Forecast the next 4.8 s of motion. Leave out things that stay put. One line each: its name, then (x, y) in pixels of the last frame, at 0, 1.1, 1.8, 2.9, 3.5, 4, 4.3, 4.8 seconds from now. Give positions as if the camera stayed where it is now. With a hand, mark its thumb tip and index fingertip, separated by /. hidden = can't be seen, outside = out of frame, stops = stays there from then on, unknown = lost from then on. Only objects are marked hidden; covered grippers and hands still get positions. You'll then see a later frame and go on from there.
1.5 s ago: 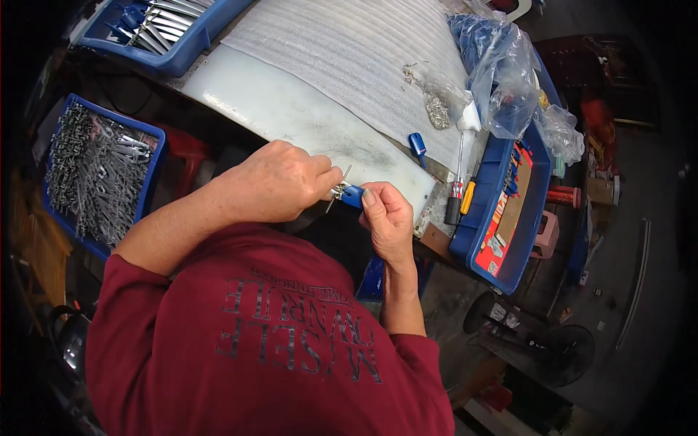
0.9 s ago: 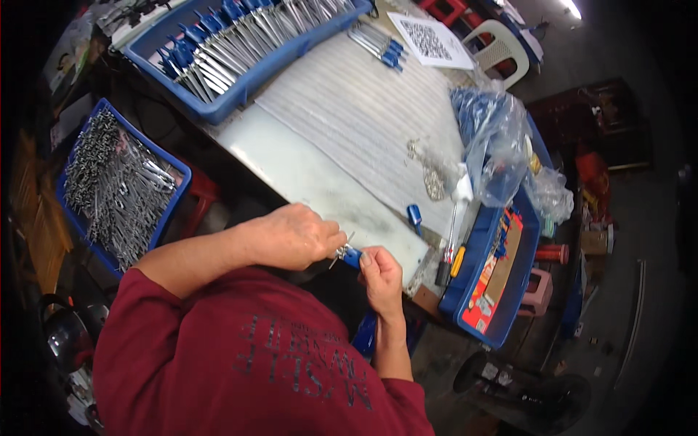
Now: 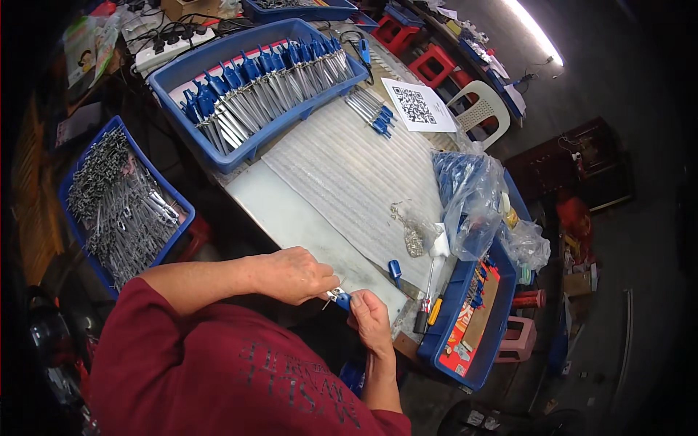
metal drawing compass with blue cap: (333, 295) (367, 138) (363, 127) stops
left hand: (323, 298)/(324, 285) (355, 138)/(359, 134) (354, 124)/(358, 121) (261, 131)/(262, 114) (112, 180)/(111, 177) (120, 181)/(120, 180) (97, 205)/(95, 209) (103, 221)/(101, 223)
right hand: (354, 297)/(346, 305) (360, 274)/(360, 268) (358, 274)/(359, 268) (368, 270)/(366, 265) (377, 268)/(376, 263) stops

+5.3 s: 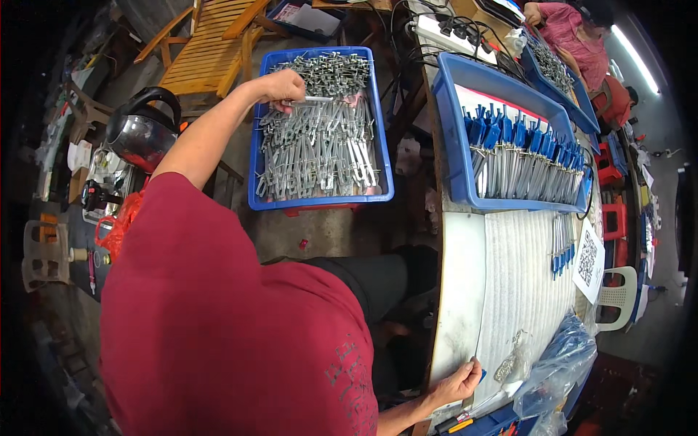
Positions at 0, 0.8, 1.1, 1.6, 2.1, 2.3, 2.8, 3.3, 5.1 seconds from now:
metal drawing compass body: (303, 99) (406, 332) (418, 332) (436, 321) (427, 332) (429, 332) (426, 330) (427, 329) (419, 335)
left hand: (302, 100)/(297, 103) (402, 325)/(405, 321) (422, 334)/(428, 327) (434, 326)/(434, 324) (431, 333)/(434, 332) (431, 335)/(434, 334) (426, 332)/(430, 331) (428, 330)/(430, 330) (424, 333)/(422, 334)
right hand: (471, 366)/(473, 360) (399, 337)/(410, 326) (412, 341)/(406, 344) (422, 340)/(414, 334) (418, 344)/(408, 336) (421, 345)/(410, 337) (418, 343)/(411, 336) (415, 341)/(407, 334) (429, 341)/(425, 336)

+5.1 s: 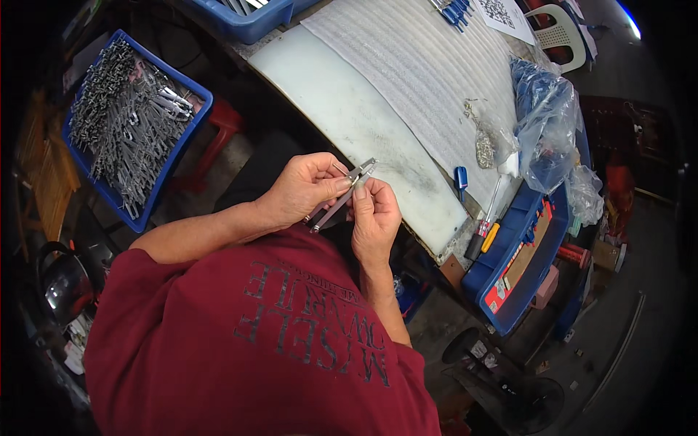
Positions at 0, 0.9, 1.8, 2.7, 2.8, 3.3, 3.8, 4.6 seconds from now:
metal drawing compass body: (346, 190) (347, 189) (352, 205) (354, 199) stops
left hand: (348, 183)/(349, 184) (349, 183)/(351, 185) (352, 202)/(352, 200) (354, 198)/(353, 198) stops
right hand: (361, 186)/(355, 184) (355, 188)/(355, 182) (381, 186)/(379, 184) (387, 185)/(381, 185) (388, 187)/(381, 185) (363, 198)/(359, 196) stops

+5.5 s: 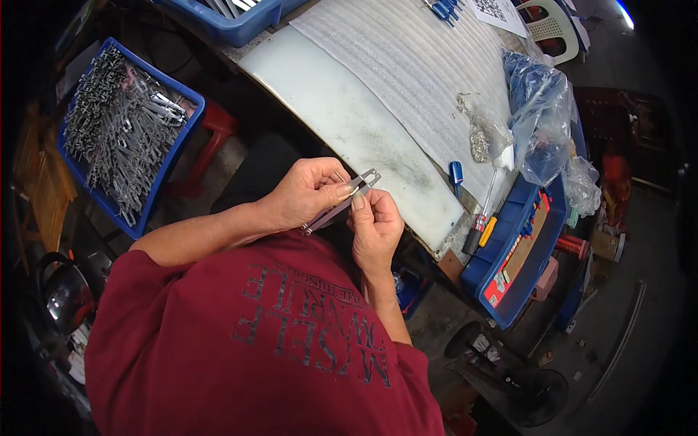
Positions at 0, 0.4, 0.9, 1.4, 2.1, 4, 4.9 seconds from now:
metal drawing compass body: (347, 195) (348, 195) (347, 196) (350, 197) (345, 204) (366, 194) (360, 193)
left hand: (353, 190)/(352, 192) (351, 189)/(352, 191) (349, 191)/(350, 192) (351, 194)/(350, 194) (348, 194)/(349, 197) (360, 201)/(362, 215) (346, 200)/(359, 181)
right hand: (357, 195)/(355, 198) (360, 196)/(356, 198) (357, 198)/(356, 201) (358, 199)/(357, 203) (378, 185)/(373, 187) (400, 190)/(396, 186) (392, 197)/(386, 204)

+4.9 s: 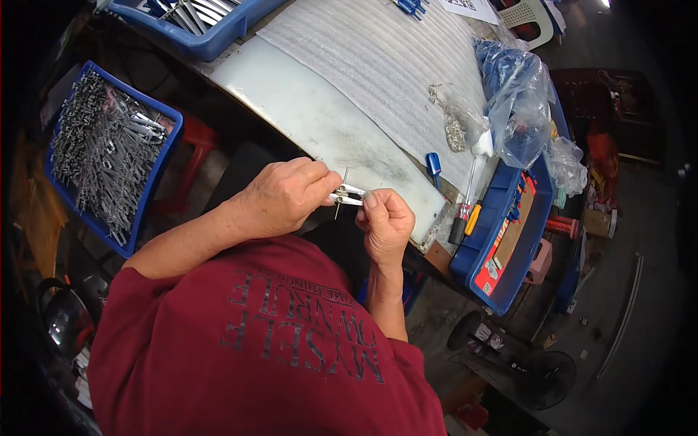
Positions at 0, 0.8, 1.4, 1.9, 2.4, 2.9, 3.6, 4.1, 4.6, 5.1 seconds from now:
metal drawing compass body: (337, 194) (363, 172) (365, 139) (361, 144) (365, 140) (375, 156) (358, 179) (354, 180) (351, 183) (350, 186)
blue plastic compass cap: hidden hidden hidden hidden (512, 130) (455, 162) (404, 187) (403, 201) (398, 196) (383, 195)
left hand: (324, 202)/(335, 182) (354, 180)/(360, 168) (354, 148)/(360, 135) (349, 150)/(355, 137) (351, 146)/(361, 133) (359, 162)/(373, 146) (345, 186)/(356, 170) (340, 188)/(352, 171) (337, 190)/(349, 174) (336, 194)/(349, 174)
right hand: (369, 195)/(364, 203) (393, 177)/(386, 190) (523, 125)/(520, 126) (497, 128)/(500, 127) (512, 131)/(508, 128) (468, 165)/(456, 155) (400, 189)/(399, 175) (414, 195)/(414, 184) (418, 195)/(423, 191) (404, 192)/(404, 194)

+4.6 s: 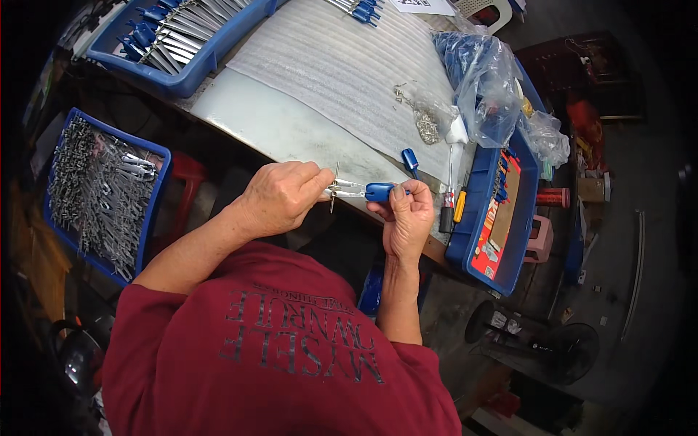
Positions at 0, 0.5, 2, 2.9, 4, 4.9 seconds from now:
metal drawing compass body: (332, 187) (332, 191) (324, 208) (325, 214) (326, 220) (329, 220)
blue plastic compass cap: (380, 193) (364, 195) (352, 213) (352, 220) stops
left hand: (320, 197)/(328, 179) (320, 200)/(328, 179) (311, 217)/(318, 197) (311, 222)/(318, 203) (317, 227)/(324, 208) (319, 228)/(325, 209)
right hand: (397, 188)/(402, 185) (384, 188)/(385, 190) (343, 224)/(356, 199) (340, 234)/(354, 209) stops

